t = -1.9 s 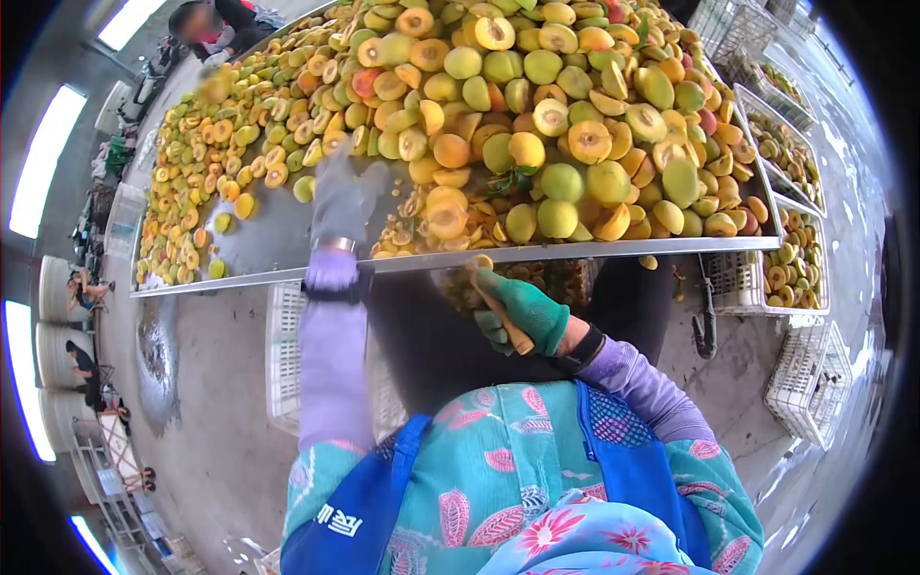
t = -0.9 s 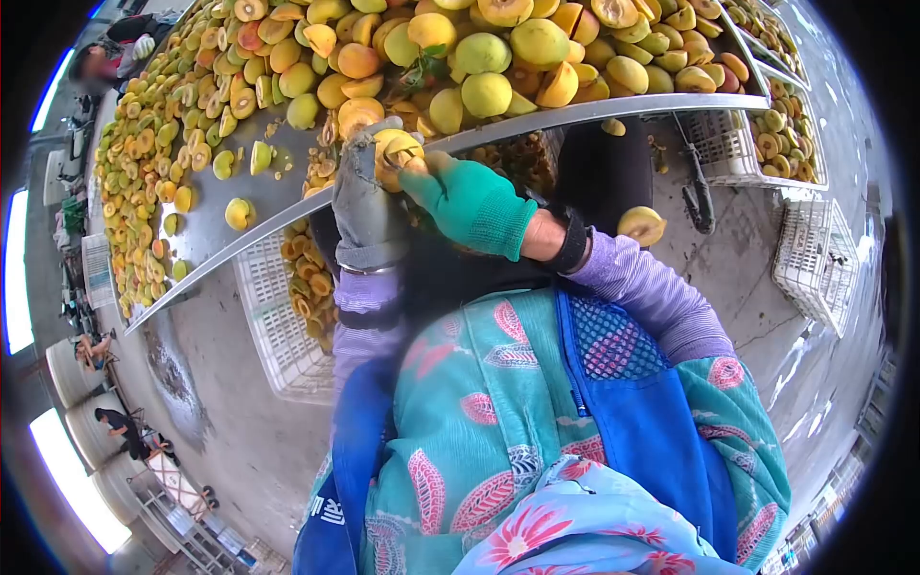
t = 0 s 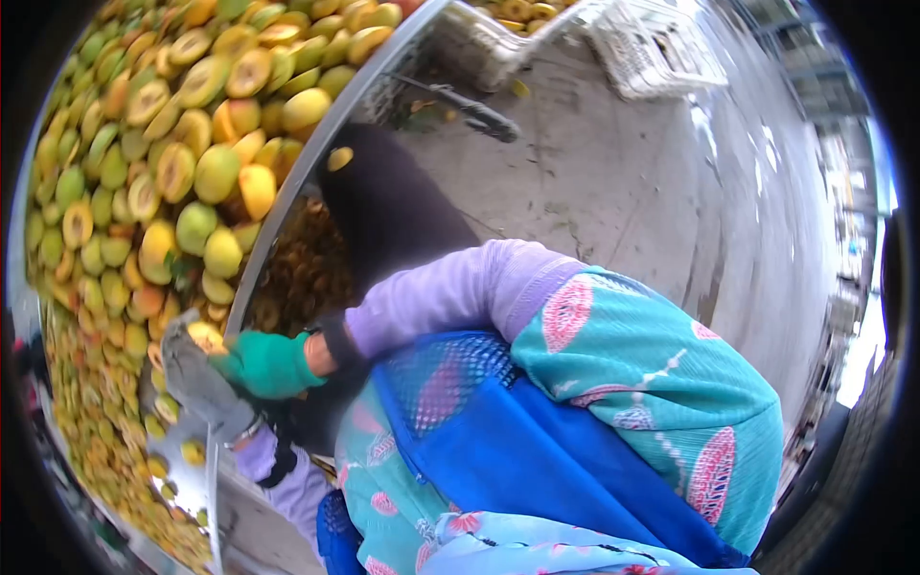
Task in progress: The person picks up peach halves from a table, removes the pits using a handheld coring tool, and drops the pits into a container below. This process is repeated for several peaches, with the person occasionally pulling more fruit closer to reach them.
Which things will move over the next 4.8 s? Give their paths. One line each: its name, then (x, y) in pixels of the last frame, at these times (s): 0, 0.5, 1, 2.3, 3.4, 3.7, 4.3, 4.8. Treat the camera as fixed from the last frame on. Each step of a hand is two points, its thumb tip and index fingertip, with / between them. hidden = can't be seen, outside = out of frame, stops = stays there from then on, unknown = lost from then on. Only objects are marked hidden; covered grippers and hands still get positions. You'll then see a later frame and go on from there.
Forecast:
wooden-handled coring tool: (227, 349) (248, 365) (279, 364) hidden hidden hidden (584, 138) (178, 240)
yellow peach half: (519, 88) (519, 88) (519, 88) hidden (517, 94) (519, 89) (572, 101) (206, 272)
left hand: (190, 316)/(191, 301) (202, 307)/(212, 288) (205, 438)/(202, 438) (196, 349)/(188, 349) (200, 355)/(184, 358) (194, 353)/(195, 364) (291, 300)/(273, 301) (319, 307)/(296, 287)
right hand: (214, 359)/(229, 364) (203, 335)/(230, 371) (244, 357)/(270, 376) (508, 94)/(508, 96) (523, 105)/(525, 104) (520, 93)/(514, 90) (582, 116)/(575, 109) (186, 287)/(180, 250)

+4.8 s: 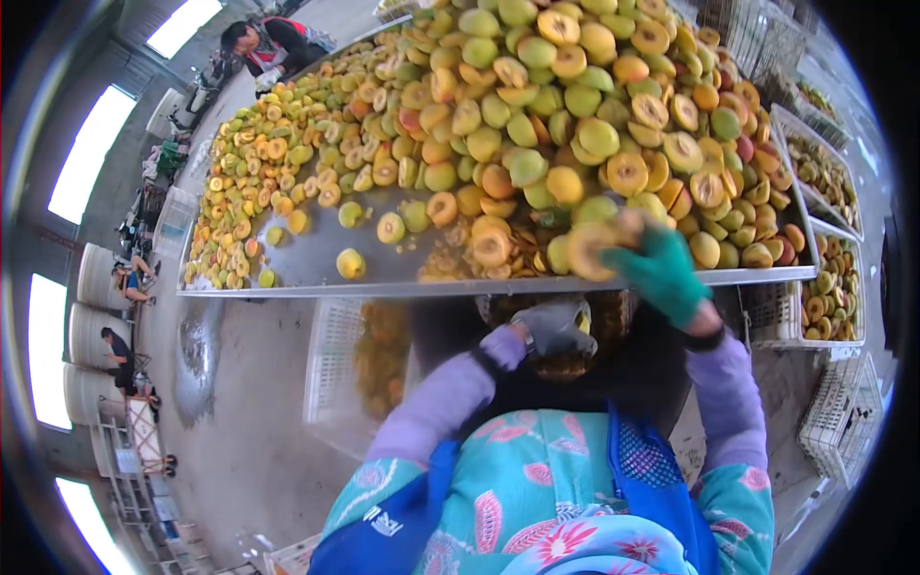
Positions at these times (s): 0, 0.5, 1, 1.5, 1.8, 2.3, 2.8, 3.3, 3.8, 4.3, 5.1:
wooden-handled coring tool: (630, 230) (511, 293) (511, 287) (507, 280) (507, 279) (510, 280) (532, 314) (546, 330) (539, 340) (498, 270) (522, 313)
yellow peach half: (592, 252) (530, 231) stops
yellow-green peach half: (582, 321) (466, 287) (488, 266) (488, 270) (491, 269) (514, 250) (542, 269) (543, 262) hidden hidden hidden
yellow peach half: (351, 263) (351, 263) (351, 263) (351, 263) (351, 263) (351, 263) (351, 263) (351, 263) (398, 260) (475, 255) (497, 246)
left hand: (587, 348)/(582, 318) (486, 292)/(479, 263) (481, 254)/(490, 244) (502, 270)/(493, 246) (499, 261)/(489, 244) (493, 225)/(505, 222) (551, 243)/(559, 250) (549, 246)/(557, 226) (362, 252)/(348, 239) (488, 246)/(489, 225) (483, 223)/(512, 225)
right hand: (604, 253)/(615, 230) (505, 309)/(519, 300) (509, 305)/(526, 301) (502, 291)/(525, 292) (501, 293)/(520, 293) (496, 283)/(483, 294) (522, 272)/(516, 308) (534, 289)/(551, 330) (529, 308)/(524, 335) (491, 280)/(508, 283) (524, 272)/(522, 311)

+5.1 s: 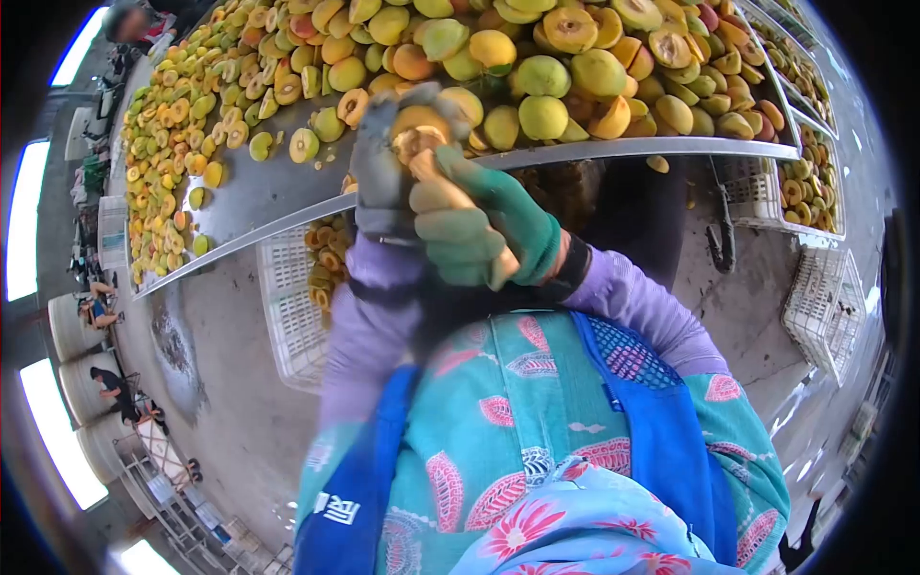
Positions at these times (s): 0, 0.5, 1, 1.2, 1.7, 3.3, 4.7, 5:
wooden-handled coring tool: (457, 204) (486, 232) (414, 162) (422, 162) (471, 154) (400, 150) (462, 210) (461, 218)
pale green peach half: (303, 144) (308, 136) (399, 147) (411, 138) (451, 121) hidden hidden hidden
green peach half: (328, 124) (328, 124) (328, 124) (328, 124) (328, 124) (342, 138) hidden hidden
orange peach half: (354, 106) (354, 106) (354, 106) (354, 106) (354, 106) hidden (458, 121) (461, 136)
left hand: (390, 104)/(429, 100) (309, 139)/(301, 120) (368, 124)/(382, 116) (385, 121)/(387, 108) (432, 87)/(457, 105) (346, 139)/(339, 110) (461, 102)/(473, 97) (450, 93)/(476, 116)
right hand: (450, 150)/(456, 202) (461, 185)/(462, 221) (405, 173)/(422, 168) (412, 172)/(422, 171) (459, 133)/(454, 202) (399, 162)/(419, 168) (440, 137)/(434, 181) (437, 149)/(438, 191)

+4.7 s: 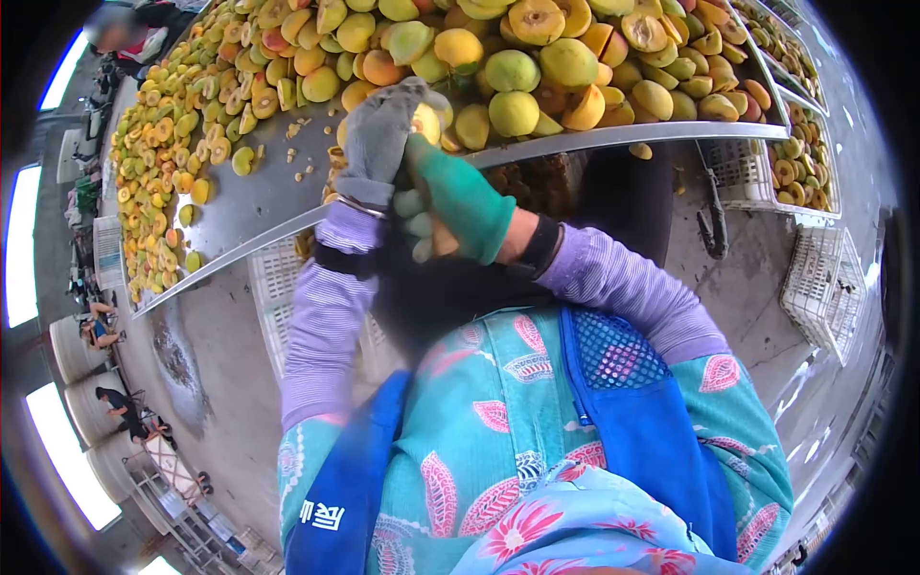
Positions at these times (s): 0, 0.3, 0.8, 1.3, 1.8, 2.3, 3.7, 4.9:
wooden-handled coring tool: (431, 216) (429, 225) (464, 249) (380, 152) (395, 150) (431, 221) (414, 222) (404, 174)
yellow peach half: (348, 130) (348, 130) (348, 130) (358, 145) (378, 130) (420, 131) hidden hidden
large orange peach half: (384, 129) (384, 129) (384, 129) (384, 129) (384, 129) (384, 129) (384, 129) (396, 158)
left hand: (425, 106)/(438, 100) (410, 99)/(440, 119) (296, 201)/(278, 190) (349, 124)/(359, 105) (339, 121)/(372, 105) (408, 95)/(422, 100) (360, 171)/(354, 158) (384, 135)/(397, 122)
right hand: (404, 145)/(401, 189) (401, 157)/(404, 199) (425, 205)/(437, 239) (372, 164)/(395, 156) (383, 163)/(397, 174) (407, 146)/(398, 194) (391, 177)/(408, 229) (391, 181)/(396, 197)

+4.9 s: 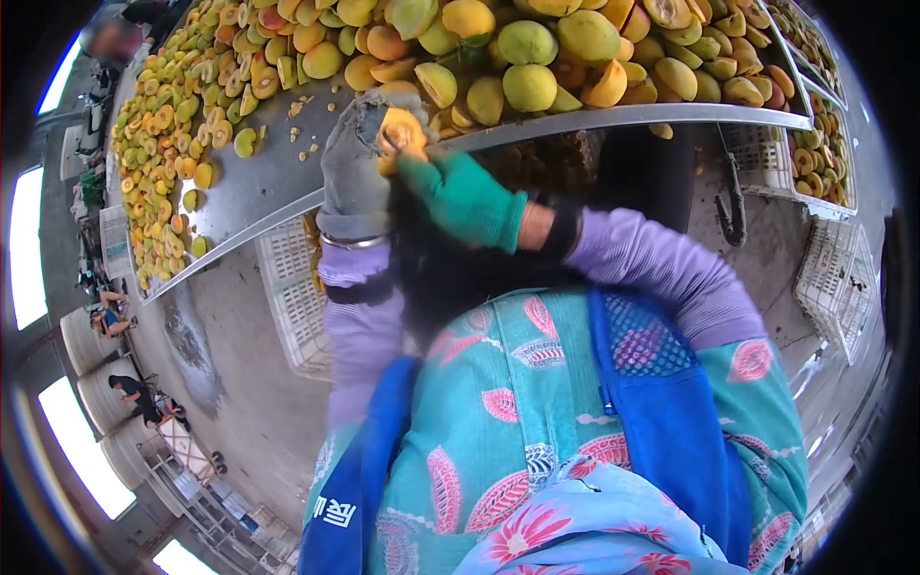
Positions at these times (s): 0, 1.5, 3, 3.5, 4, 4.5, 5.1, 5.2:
wooden-handled coring tool: (411, 152) (388, 132) (434, 233) (470, 213) (438, 120) (409, 127) (425, 138) (427, 137)
yellow peach half: hidden (366, 123) (402, 138) hidden hidden hidden hidden hidden
yellow-orange peach half: (362, 72) (362, 72) (362, 72) (362, 72) (376, 102) (382, 129) (416, 110) (420, 108)
left hand: (389, 112)/(403, 98) (347, 111)/(370, 90) (398, 96)/(417, 111) (320, 147)/(296, 134) (367, 113)/(369, 87) (364, 117)/(380, 90) (385, 85)/(391, 75) (392, 85)/(391, 72)
right hand: (397, 161)/(404, 177) (388, 148)/(410, 137) (391, 163)/(400, 207) (436, 172)/(439, 209) (431, 117)/(438, 147) (407, 145)/(427, 143) (415, 148)/(429, 150) (414, 150)/(420, 148)

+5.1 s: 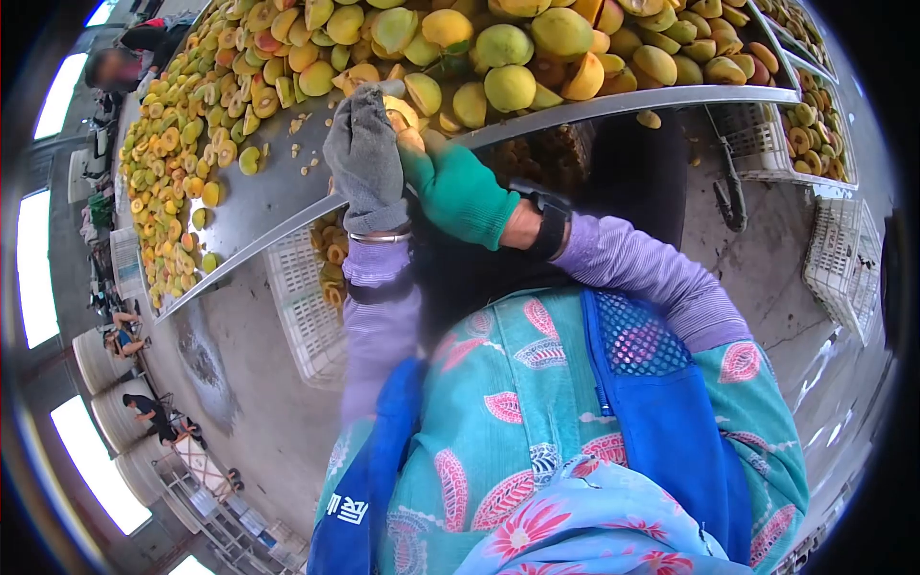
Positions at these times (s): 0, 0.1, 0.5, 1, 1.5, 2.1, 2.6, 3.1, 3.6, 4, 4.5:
wooden-handled coring tool: (411, 142) (413, 142) (438, 107) (433, 146) (428, 152) (432, 195) (442, 124) (409, 122) (414, 141) (434, 187) (443, 203)
yellow-orange peach half: (400, 116) (403, 114) (402, 119) (416, 122) (423, 120) (307, 219) hidden hidden hidden hidden hidden
yellow-orange peach half: (358, 79) (358, 79) (358, 79) (358, 79) (358, 79) (358, 79) (367, 97) (377, 108) (397, 116) (414, 120) (306, 207)
left hand: (370, 95)/(376, 87) (376, 95)/(376, 84) (382, 99)/(388, 82) (398, 114)/(397, 95) (401, 94)/(407, 80) (291, 190)/(311, 182) (379, 97)/(367, 85) (355, 100)/(369, 88) (360, 97)/(391, 88) (395, 89)/(412, 91) (351, 169)/(351, 158)
right hand: (402, 152)/(418, 154) (400, 153)/(408, 153) (428, 113)/(434, 126) (423, 157)/(428, 156) (421, 144)/(425, 189) (415, 158)/(426, 201) (428, 128)/(442, 152) (398, 121)/(400, 153) (405, 147)/(418, 158) (409, 143)/(406, 186) (423, 156)/(433, 200)

